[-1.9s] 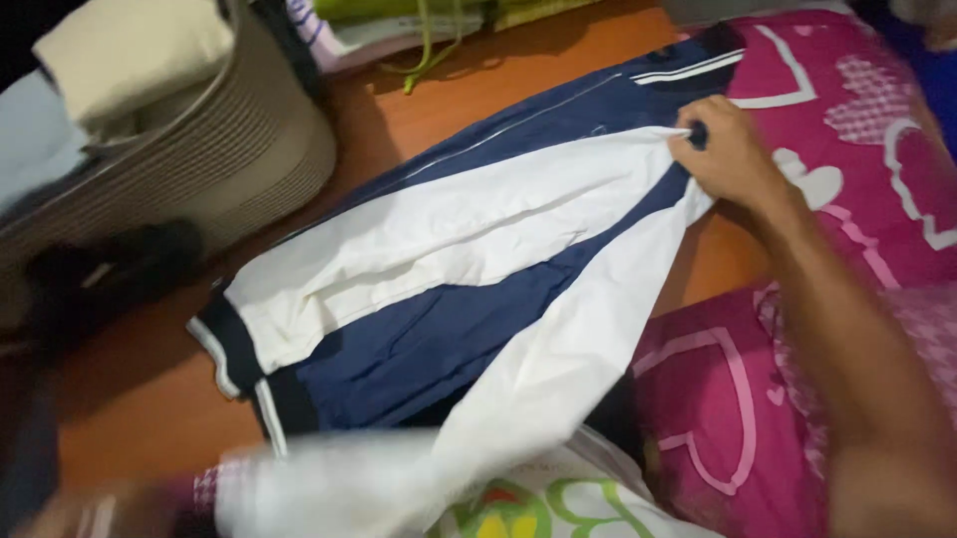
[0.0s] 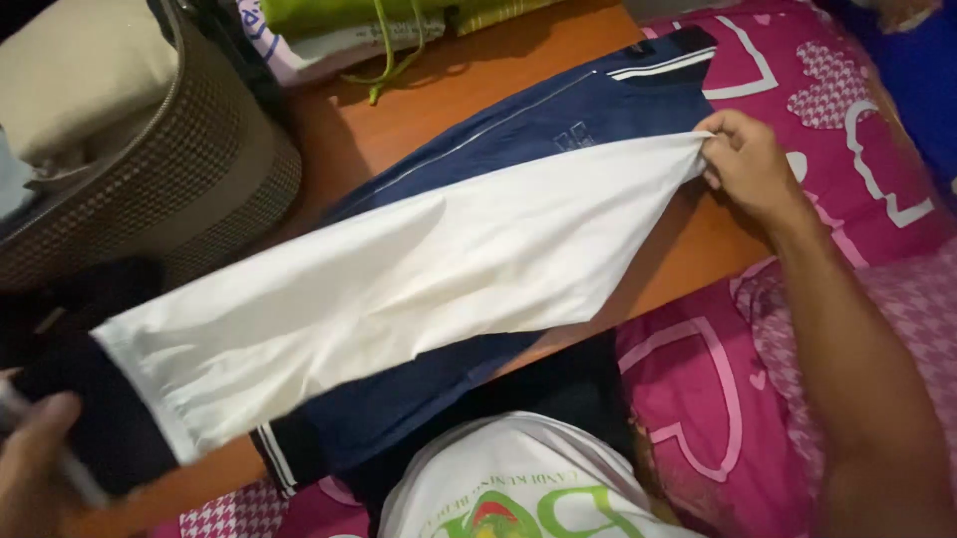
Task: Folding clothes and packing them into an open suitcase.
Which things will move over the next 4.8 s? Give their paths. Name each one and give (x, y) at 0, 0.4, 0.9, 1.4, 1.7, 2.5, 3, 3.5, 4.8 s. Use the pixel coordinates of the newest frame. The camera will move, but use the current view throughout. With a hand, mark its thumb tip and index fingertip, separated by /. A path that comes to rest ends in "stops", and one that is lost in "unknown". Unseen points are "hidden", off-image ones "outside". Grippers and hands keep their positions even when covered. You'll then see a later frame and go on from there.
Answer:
navy jacket with white sleeves: (478, 262) (459, 262) (448, 270) (446, 268) (444, 267) (458, 266) stops
left hand: (36, 388)/(25, 376) (90, 378)/(72, 365) (187, 352)/(167, 338) (202, 367)/(178, 338) (137, 387)/(91, 360) (251, 369)/(181, 357) (242, 371)/(189, 350) (226, 368)/(175, 351) (356, 479)/(351, 386)
right hand: (707, 147)/(694, 143) (677, 154)/(680, 145) (669, 126)/(675, 122) (656, 129)/(657, 125) (654, 135)/(659, 127) (660, 139)/(664, 122) (657, 142)/(660, 125) (658, 160)/(662, 138) (645, 246)/(606, 209)

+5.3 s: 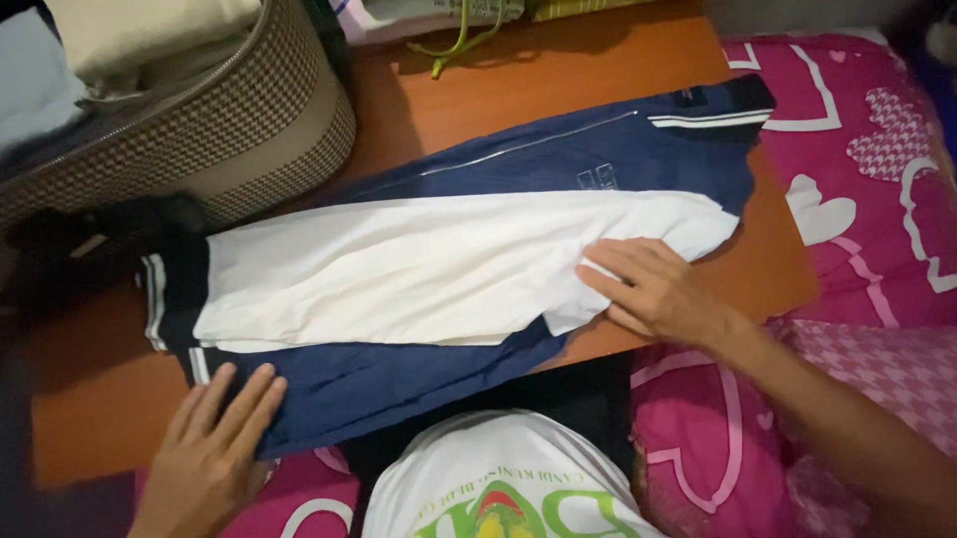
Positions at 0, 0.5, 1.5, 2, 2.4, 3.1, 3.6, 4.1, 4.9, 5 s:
navy jacket with white sleeves: (456, 269) (449, 274) (441, 269) (455, 262) (448, 261) (447, 259) (442, 258) (451, 256) (433, 263) (438, 259)
left hand: (264, 469)/(272, 385) (389, 418)/(393, 364) (313, 441)/(305, 408) (494, 351)/(461, 270) (491, 349)/(451, 271) (485, 348)/(445, 270) (457, 347)/(383, 269) (465, 316)/(400, 243) (330, 412)/(295, 378) (305, 417)/(290, 391)
right hand: (609, 299)/(583, 264) (573, 321)/(537, 289) (537, 261)/(527, 252) (550, 279)/(532, 225) (661, 187)/(680, 130) (506, 266)/(511, 196) (555, 221)/(578, 161) (584, 214)/(605, 151) (496, 264)/(495, 197) (496, 262)/(498, 196)

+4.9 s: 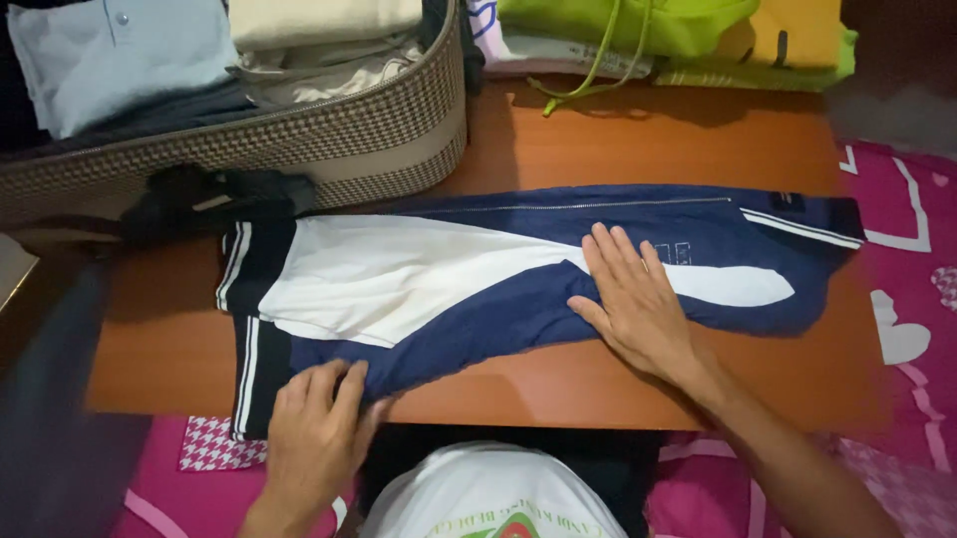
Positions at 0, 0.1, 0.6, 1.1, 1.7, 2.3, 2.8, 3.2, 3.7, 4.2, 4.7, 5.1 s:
left hand: (384, 403)/(361, 362) (357, 400)/(351, 372) (325, 381)/(244, 346) (315, 366)/(243, 336) (490, 360)/(453, 280) (523, 356)/(485, 271) (523, 355)/(485, 272) (523, 360)/(483, 275) (528, 365)/(485, 275) (493, 347)/(455, 261) (275, 334)/(241, 319) (287, 327)/(230, 307)
right hand: (574, 303)/(591, 238) (575, 301)/(592, 238) (579, 299)/(602, 238) (489, 339)/(498, 262) (561, 292)/(593, 230) (661, 235)/(705, 179) (739, 195)/(793, 163) (520, 313)/(536, 243) (588, 275)/(626, 216) (563, 279)/(582, 217) stops

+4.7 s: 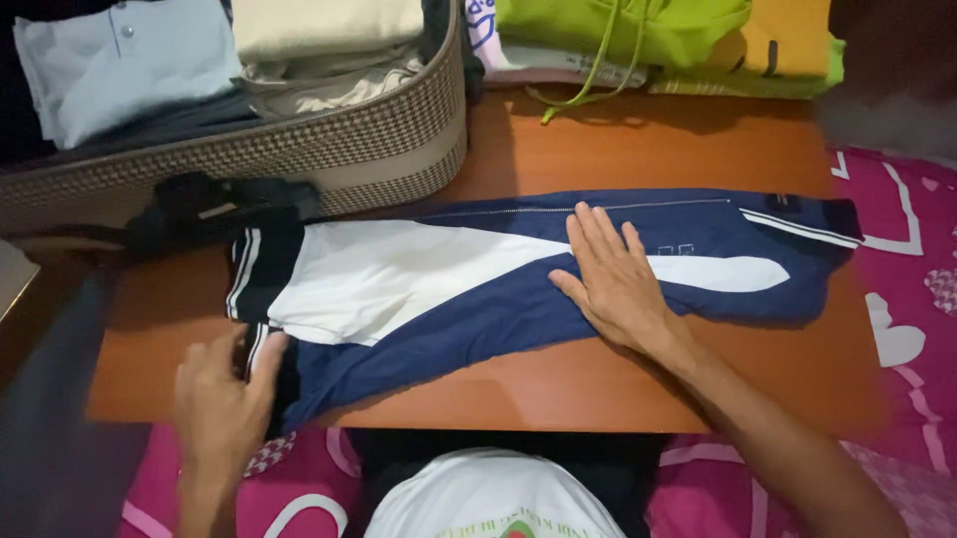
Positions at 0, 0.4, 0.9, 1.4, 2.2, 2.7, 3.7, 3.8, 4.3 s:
navy jacket with white sleeves: (523, 287) (523, 292) (519, 288) (513, 293) (523, 296) (522, 298) (525, 302) (524, 304) (530, 319)
left hand: (275, 342)/(241, 328) (286, 335)/(230, 316) (244, 371)/(253, 361) (267, 366)/(269, 340) (266, 356)/(263, 350) (266, 355)/(266, 348) (267, 356)/(270, 345) (266, 355)/(268, 342) (267, 353)/(271, 336)
right hand: (554, 282)/(573, 221) (555, 282)/(574, 222) (559, 279)/(576, 221) (565, 288)/(578, 229) (598, 301)/(612, 271) (601, 300)/(611, 285) (606, 312)/(610, 290) (626, 318)/(634, 307) (638, 371)/(644, 354)

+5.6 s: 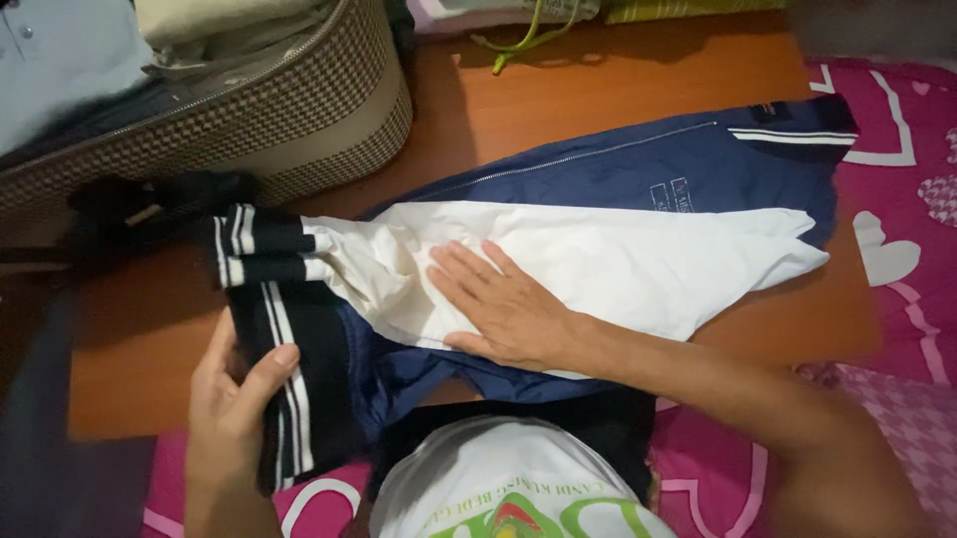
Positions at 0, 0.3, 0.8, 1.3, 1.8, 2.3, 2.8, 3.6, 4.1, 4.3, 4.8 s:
navy jacket with white sleeves: (523, 272) (526, 267) (577, 255) (581, 243) (582, 244) (585, 247) (575, 248) (581, 244) (576, 247) (578, 259) (554, 269)
left hand: (286, 351)/(274, 296) (314, 351)/(286, 287) (426, 327)/(389, 238) (471, 351)/(440, 283) (488, 350)/(440, 270) (474, 353)/(427, 276) (487, 350)/(444, 271) (405, 300)/(351, 255) (416, 298)/(381, 257) (433, 312)/(382, 243) (396, 317)/(355, 231)
right hand: (450, 349)/(431, 275) (426, 415)/(431, 307) (474, 290)/(453, 232) (461, 233)/(466, 191) (467, 208)/(472, 182) (455, 323)/(451, 237) (578, 248)/(610, 177) (600, 272)/(634, 203) (482, 340)/(477, 264) (485, 344)/(480, 268) (469, 341)/(451, 278)

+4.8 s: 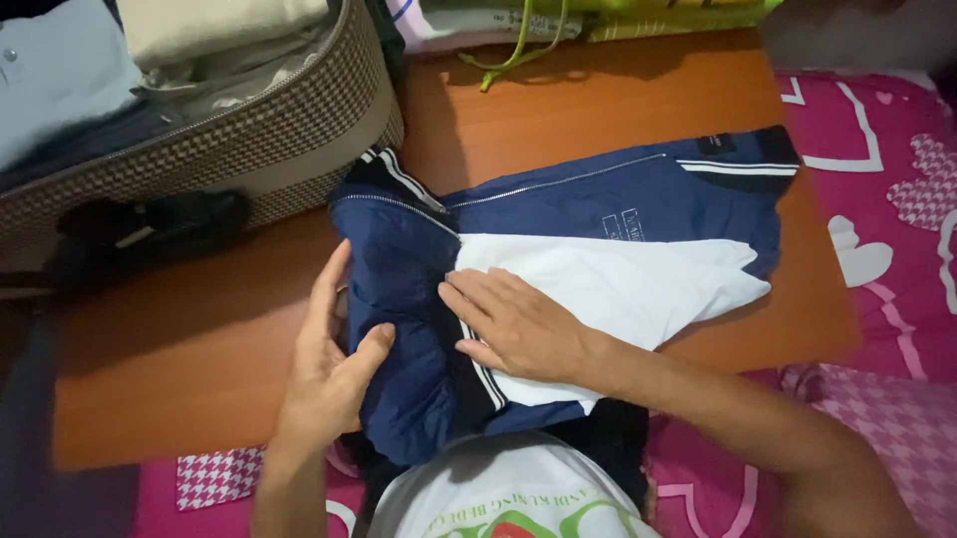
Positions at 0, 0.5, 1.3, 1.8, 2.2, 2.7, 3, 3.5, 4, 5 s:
navy jacket with white sleeves: (546, 276) (590, 268) (599, 256) (592, 257) (595, 255) (587, 262) stops
left hand: (391, 328)/(349, 243) (493, 321)/(476, 216) (542, 342)/(521, 268) (559, 393)/(559, 298) (530, 367)/(547, 291) (510, 377)/(532, 302) (526, 390)/(540, 307) (504, 370)/(531, 319) (522, 396)/(519, 324) (583, 347)/(572, 254)
right hand: (463, 350)/(445, 288) (473, 340)/(451, 308) (586, 251)/(590, 198) (569, 264)/(576, 197) (615, 335)/(607, 320) (609, 300)/(617, 247) (613, 291)/(624, 243) (502, 316)/(488, 252) (536, 283)/(543, 213) (696, 226)/(731, 175)

